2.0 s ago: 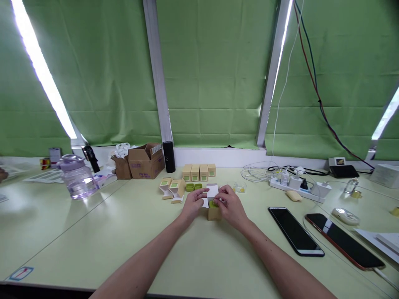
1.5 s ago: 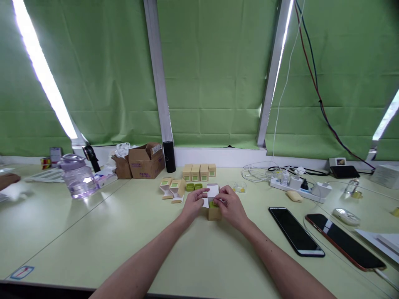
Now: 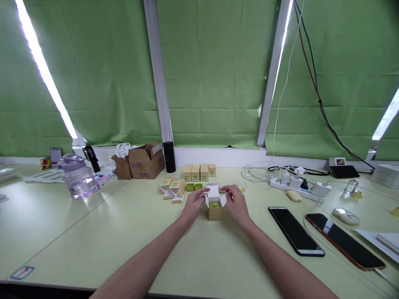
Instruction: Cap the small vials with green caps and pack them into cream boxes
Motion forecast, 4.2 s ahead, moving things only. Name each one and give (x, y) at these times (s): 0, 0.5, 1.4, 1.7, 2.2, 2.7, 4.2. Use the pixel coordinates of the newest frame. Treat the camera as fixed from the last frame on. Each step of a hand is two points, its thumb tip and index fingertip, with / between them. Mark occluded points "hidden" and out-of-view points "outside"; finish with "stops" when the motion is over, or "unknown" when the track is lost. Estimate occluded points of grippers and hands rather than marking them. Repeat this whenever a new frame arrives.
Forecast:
right hand: (228, 192)/(221, 192) (226, 193)/(221, 191) (222, 196)/(220, 190) (220, 197)/(219, 191) stops

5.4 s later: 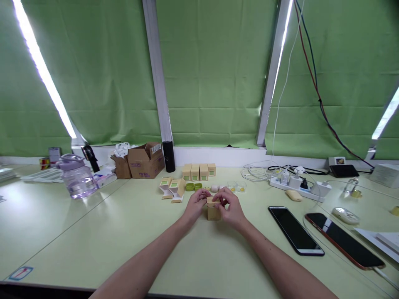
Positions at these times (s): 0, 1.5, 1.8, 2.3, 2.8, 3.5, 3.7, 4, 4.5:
small cream cardboard box: (214, 210) (214, 212) (214, 212) (214, 212) (214, 212) (214, 208) (213, 205) (213, 205) (214, 202)
left hand: (209, 201)/(209, 196) (214, 201)/(212, 196) (214, 202)/(212, 196) (214, 202)/(212, 196) (214, 203)/(212, 196) (211, 199)/(209, 193) (207, 197)/(205, 192) (205, 201)/(207, 191) (203, 196)/(203, 190)
right hand: (216, 205)/(213, 203) (215, 202)/(214, 198) (215, 203)/(213, 198) (214, 202)/(213, 197) (215, 204)/(213, 197) (220, 206)/(215, 192) (226, 199)/(222, 188) (220, 205)/(215, 190) (226, 205)/(221, 202)

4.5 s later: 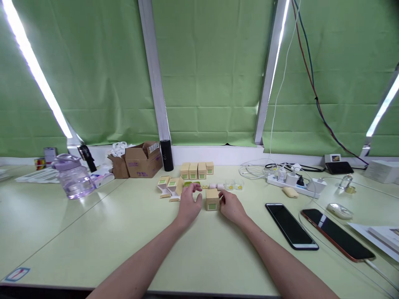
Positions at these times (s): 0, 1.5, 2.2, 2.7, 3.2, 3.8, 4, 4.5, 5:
small cream cardboard box: (212, 200) hidden hidden hidden (209, 172) stops
green square cap: (196, 184) (196, 184) (196, 184) (196, 184) (196, 184) (196, 186) (196, 185) (207, 195) (209, 195)
left hand: (200, 195)/(201, 188) (218, 180)/(218, 170) (221, 181)/(217, 173) (221, 175)/(217, 167) (192, 189)/(192, 182) (197, 191)/(194, 185) (197, 190)/(195, 185) (204, 201)/(209, 192) (208, 201)/(209, 188)
right hand: (223, 203)/(218, 200) (221, 205)/(217, 204) (220, 205)/(217, 204) (220, 206)/(217, 205) (218, 206)/(215, 202) (217, 204)/(214, 202) (217, 204)/(214, 202) (216, 203)/(213, 190) (214, 203)/(211, 190)

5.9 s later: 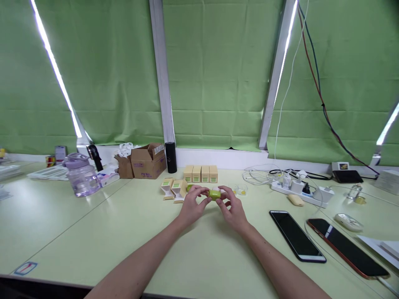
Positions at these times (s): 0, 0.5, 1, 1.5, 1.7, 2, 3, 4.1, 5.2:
green square cap: (214, 194) (214, 195) (215, 196) (215, 198) (215, 201) (207, 193) (200, 186) (209, 193) (211, 195)
left hand: (210, 198)/(210, 192) (210, 195)/(209, 194) (207, 198)/(212, 191) (206, 200)/(215, 192) (209, 204)/(220, 198) (207, 198)/(207, 187) (202, 192)/(197, 181) (209, 199)/(206, 188) (211, 202)/(210, 191)
right hand: (218, 200)/(218, 189) (217, 203)/(215, 190) (217, 203)/(217, 192) (216, 204)/(216, 194) (215, 203)/(214, 195) (220, 200)/(217, 195) (213, 202)/(209, 201) (227, 189)/(226, 198) (222, 198)/(220, 194)

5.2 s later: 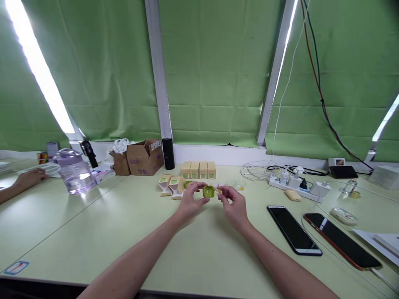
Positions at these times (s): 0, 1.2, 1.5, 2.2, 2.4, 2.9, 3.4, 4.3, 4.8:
small gold metal fitting: (218, 191) hidden hidden (216, 193) (214, 196) (214, 195) (211, 195) (206, 195) (206, 194)
left hand: (208, 198)/(207, 187) (212, 205)/(213, 191) (213, 206)/(213, 192) (212, 205)/(214, 191) (212, 203)/(214, 189) (214, 202)/(212, 187) (210, 193)/(210, 193) (210, 196)/(209, 197) (210, 195)/(208, 196)
right hand: (220, 194)/(217, 190) (218, 196)/(215, 197) (218, 196)/(215, 198) (218, 197)/(213, 199) (218, 198)/(213, 193) (218, 201)/(212, 186) stops

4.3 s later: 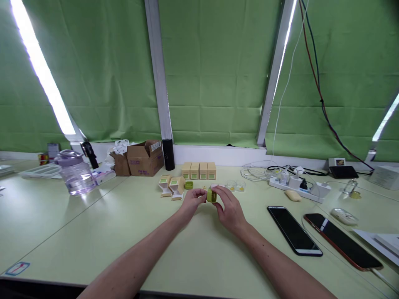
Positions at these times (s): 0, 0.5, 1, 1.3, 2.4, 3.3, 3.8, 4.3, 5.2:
green square cap: (211, 196) (212, 196) (212, 195) (212, 195) (213, 194) (212, 195) (212, 195) (212, 194) (216, 189)
left hand: (210, 196)/(210, 197) (210, 195)/(208, 196) (210, 195)/(208, 196) (210, 195)/(208, 196) (209, 193)/(206, 195) (211, 202)/(213, 188) (211, 200)/(212, 189) (211, 200)/(212, 188) (205, 194)/(209, 185)

